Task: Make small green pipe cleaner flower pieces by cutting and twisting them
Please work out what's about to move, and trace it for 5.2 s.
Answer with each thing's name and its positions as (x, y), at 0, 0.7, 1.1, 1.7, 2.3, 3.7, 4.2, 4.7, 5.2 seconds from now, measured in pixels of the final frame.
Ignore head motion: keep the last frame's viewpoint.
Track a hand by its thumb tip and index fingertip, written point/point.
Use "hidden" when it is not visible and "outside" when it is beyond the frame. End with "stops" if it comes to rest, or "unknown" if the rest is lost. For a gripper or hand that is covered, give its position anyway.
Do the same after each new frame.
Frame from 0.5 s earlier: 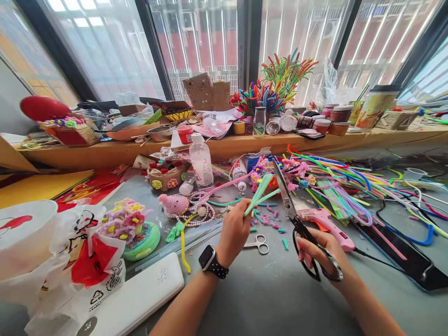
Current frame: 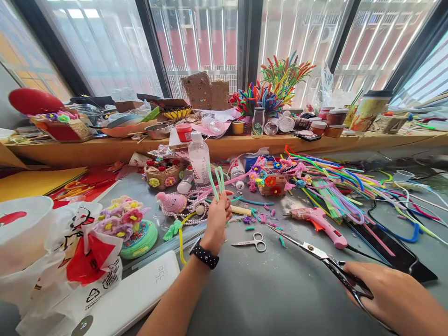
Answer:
bunch of short light green pipe cleaner pieces: (218, 188) (212, 188) (207, 187) (211, 190) (212, 189) (231, 185) (230, 186) (222, 186) (226, 189)
long light green pipe cleaner: hidden hidden hidden hidden hidden hidden (313, 156) (379, 112) (253, 188)
left hand: (228, 190)/(231, 195) (223, 190)/(225, 194) (220, 191)/(222, 194) (222, 192)/(224, 195) (224, 189)/(226, 195) (238, 193)/(240, 198) (236, 193)/(240, 199) (235, 192)/(229, 205) (239, 192)/(248, 200)
right hand: (353, 284)/(351, 286) (349, 260)/(332, 259) (228, 192)/(223, 186) unknown

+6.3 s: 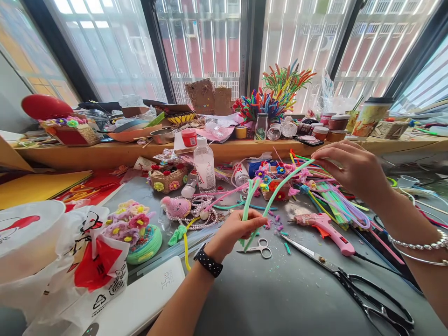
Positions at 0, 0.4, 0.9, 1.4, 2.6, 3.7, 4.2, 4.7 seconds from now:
bunch of short light green pipe cleaner pieces: (247, 205) (237, 199) (236, 198) (250, 206) (249, 207) (258, 211) (264, 216) (264, 218)
long light green pipe cleaner: (274, 193) (274, 203) (277, 198) (281, 192) (282, 188) (272, 196) (280, 212) (277, 220)
left hand: (268, 218)/(266, 227) (258, 208)/(260, 215) (256, 207)/(257, 215) (272, 218)/(268, 228) (271, 218)/(268, 226) (279, 228)/(272, 240) (281, 231)/(283, 246) (279, 227)/(271, 242)
right hand: (317, 163)/(313, 163) (287, 200)/(281, 209) (285, 200)/(284, 212) (286, 191)/(281, 196) (288, 197)/(284, 199) (280, 198)/(276, 198) (287, 194)/(279, 195) (281, 196)/(273, 196)

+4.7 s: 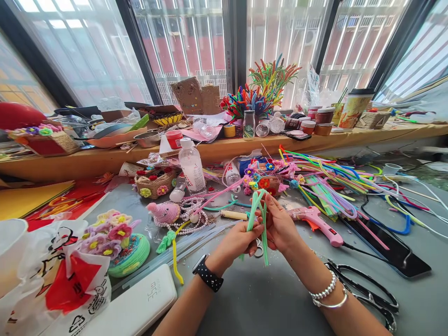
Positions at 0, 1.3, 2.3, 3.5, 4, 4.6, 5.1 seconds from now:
bunch of short light green pipe cleaner pieces: (251, 217) (257, 229) (261, 231) (263, 231) (256, 225) (243, 211) (246, 211)
long light green pipe cleaner: (265, 219) (273, 224) (273, 226) (274, 222) (269, 215) (265, 207) (258, 199)
left hand: (266, 226)/(259, 242) (276, 252)/(266, 259) (273, 244)/(271, 260) (273, 256)/(272, 266) (260, 242)/(258, 252) (244, 221)/(243, 231) (229, 212)/(238, 207)
right hand: (267, 195)/(260, 194) (283, 187)/(281, 188) (283, 187)/(286, 184) (289, 188)/(282, 187) (283, 189)/(279, 187) (292, 186)/(292, 186) (282, 188)/(281, 187)

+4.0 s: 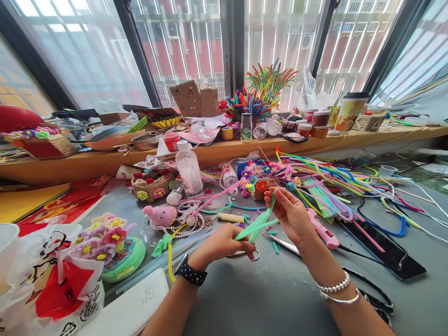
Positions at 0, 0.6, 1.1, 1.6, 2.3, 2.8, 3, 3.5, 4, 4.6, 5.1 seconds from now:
large black-handled scissors: (326, 271) (326, 271) (326, 271) (326, 271) (326, 271) (326, 271) (326, 271) (325, 276) (307, 263) (258, 224) (244, 242)
bunch of short light green pipe cleaner pieces: (252, 229) (239, 215) (242, 214) (247, 222) (252, 226) (235, 205) (228, 203) (214, 202) (209, 198) (202, 198) (204, 199)
long light green pipe cleaner: (265, 218) (260, 210) (254, 203) (258, 205) (261, 207) (247, 183) (239, 178) (237, 181) (229, 177) (217, 176) (220, 175)
left hand: (256, 246)/(253, 256) (240, 225)/(238, 235) (225, 215)/(234, 210) (236, 216)/(240, 213) (237, 219)/(243, 218) (223, 214)/(230, 207) (233, 212)/(237, 214) (235, 209)/(235, 217) (226, 202)/(228, 207) (221, 202)/(222, 204) (221, 203)/(222, 208)
right hand: (277, 192)/(274, 190) (286, 189)/(286, 189) (277, 191)/(277, 190) (280, 190)/(277, 188) (281, 190)/(278, 190) (331, 249)/(325, 244) (378, 307)/(365, 293) (364, 306)/(355, 304) (334, 303)/(296, 276) (299, 261)/(263, 251) (291, 283)/(253, 270)

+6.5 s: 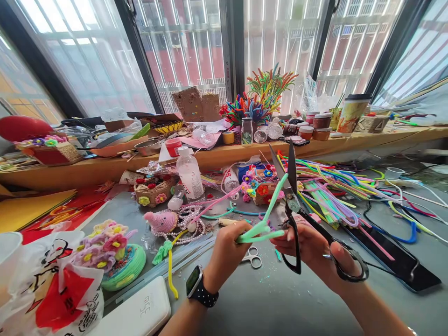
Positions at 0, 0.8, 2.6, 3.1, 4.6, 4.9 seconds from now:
large black-handled scissors: (295, 205) (298, 210) (334, 267) stops
bunch of short light green pipe cleaner pieces: (256, 234) (251, 224) (215, 209) (230, 212) (213, 208) (221, 202)
long light green pipe cleaner: (274, 200) (274, 200) (245, 193) (263, 205) (245, 244) (248, 232)
left hand: (254, 235)/(256, 241) (250, 232)/(253, 238) (234, 214)/(236, 221) (244, 222)/(245, 229) (236, 213)/(233, 217) (228, 206)/(234, 209)
right hand: (336, 244)/(292, 238) (332, 248)/(305, 249) (348, 267)/(341, 260) (261, 204)/(257, 209) (238, 235)/(242, 253) (243, 226)/(243, 239)

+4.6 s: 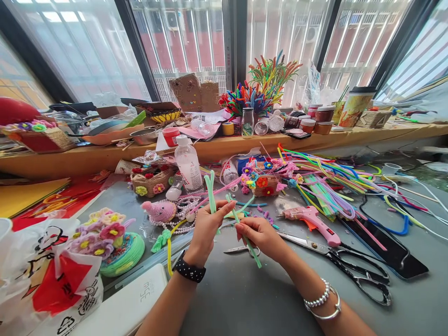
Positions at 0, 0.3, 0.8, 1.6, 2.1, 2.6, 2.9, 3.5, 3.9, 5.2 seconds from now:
bunch of short light green pipe cleaner pieces: (212, 198) (221, 192) (226, 197) (239, 213) (238, 214) (238, 223) (237, 215) (231, 219) (232, 221) (228, 223)
long light green pipe cleaner: (244, 233) (246, 222) (249, 213) (259, 206) (263, 206) (256, 209) (262, 205) (253, 209) (247, 205) (265, 215)
left hand: (235, 203)/(232, 208) (227, 197)/(233, 200) (234, 203)/(235, 206) (248, 217)/(250, 218) (247, 219)/(248, 222) (252, 225)/(252, 230) (244, 213)/(246, 215) (244, 213)/(243, 212) (246, 215)/(246, 218) (247, 221)/(245, 222)
right hand: (237, 225)/(240, 242) (242, 216)/(241, 229) (247, 211)/(244, 218) (258, 204)/(253, 208) (260, 202)/(254, 205) (255, 207)/(248, 210) (259, 203)/(255, 204) (250, 210)/(246, 214) (252, 213)/(245, 206) (252, 211)/(252, 214)

